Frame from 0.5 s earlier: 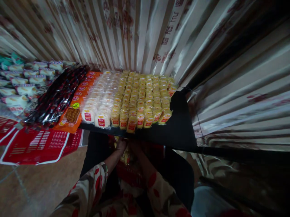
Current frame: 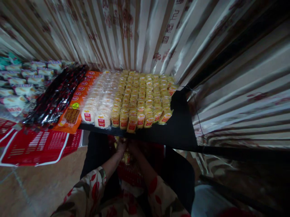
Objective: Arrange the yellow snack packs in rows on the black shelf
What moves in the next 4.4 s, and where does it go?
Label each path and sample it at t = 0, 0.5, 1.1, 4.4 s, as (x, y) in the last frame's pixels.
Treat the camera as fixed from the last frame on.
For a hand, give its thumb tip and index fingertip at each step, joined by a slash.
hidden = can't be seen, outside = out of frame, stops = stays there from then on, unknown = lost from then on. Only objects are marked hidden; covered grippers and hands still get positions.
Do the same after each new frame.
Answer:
yellow snack pack with red label: hidden (129, 146) (148, 151) (172, 94)
left hand: (128, 140)/(127, 139) (126, 148)/(127, 146) (146, 162)/(146, 154) (188, 161)/(199, 160)
right hand: (128, 142)/(124, 140) (137, 147)/(133, 143) (157, 163)/(154, 155) (183, 121)/(182, 114)

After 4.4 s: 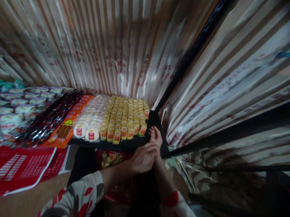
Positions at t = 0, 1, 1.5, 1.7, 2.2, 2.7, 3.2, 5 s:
yellow snack pack with red label: hidden hidden hidden hidden hidden (132, 157) (152, 137) (147, 113)

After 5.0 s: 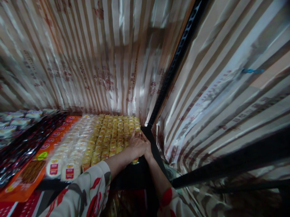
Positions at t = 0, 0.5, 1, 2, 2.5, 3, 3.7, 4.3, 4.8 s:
yellow snack pack with red label: hidden hidden hidden hidden hidden (107, 210) (145, 172) (147, 143) (140, 138)
left hand: (149, 142)/(150, 137) (149, 140)/(153, 135) (147, 157)/(148, 153) unknown
right hand: (141, 139)/(141, 130) (140, 136)/(138, 129) (145, 148)/(147, 141) unknown

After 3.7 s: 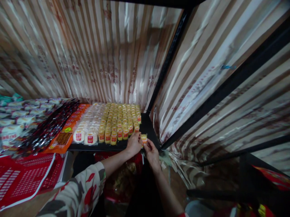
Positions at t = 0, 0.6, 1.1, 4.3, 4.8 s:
yellow snack pack with red label: (144, 139) (146, 122) (141, 119) stops
left hand: (140, 140)/(141, 134) (145, 128)/(146, 122) (145, 128)/(144, 125) unknown
right hand: (144, 144)/(145, 139) (147, 126)/(147, 123) (143, 124)/(142, 121) (119, 175)/(114, 171) (118, 169)/(118, 167)

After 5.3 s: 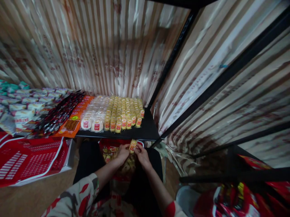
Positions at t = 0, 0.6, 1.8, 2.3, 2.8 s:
yellow snack pack with red label: (133, 146) (149, 128) (143, 116) stops
right hand: (133, 148)/(133, 144) (150, 130)/(149, 126) (144, 119)/(143, 116) (144, 118)/(144, 115) (147, 122)/(147, 119)

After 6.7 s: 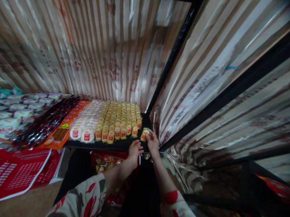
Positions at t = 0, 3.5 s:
yellow snack pack with red label: (145, 135) (143, 129)
left hand: (139, 144)/(140, 141) (107, 166)/(105, 167)
right hand: (147, 134)/(148, 131) (106, 172)/(104, 169)

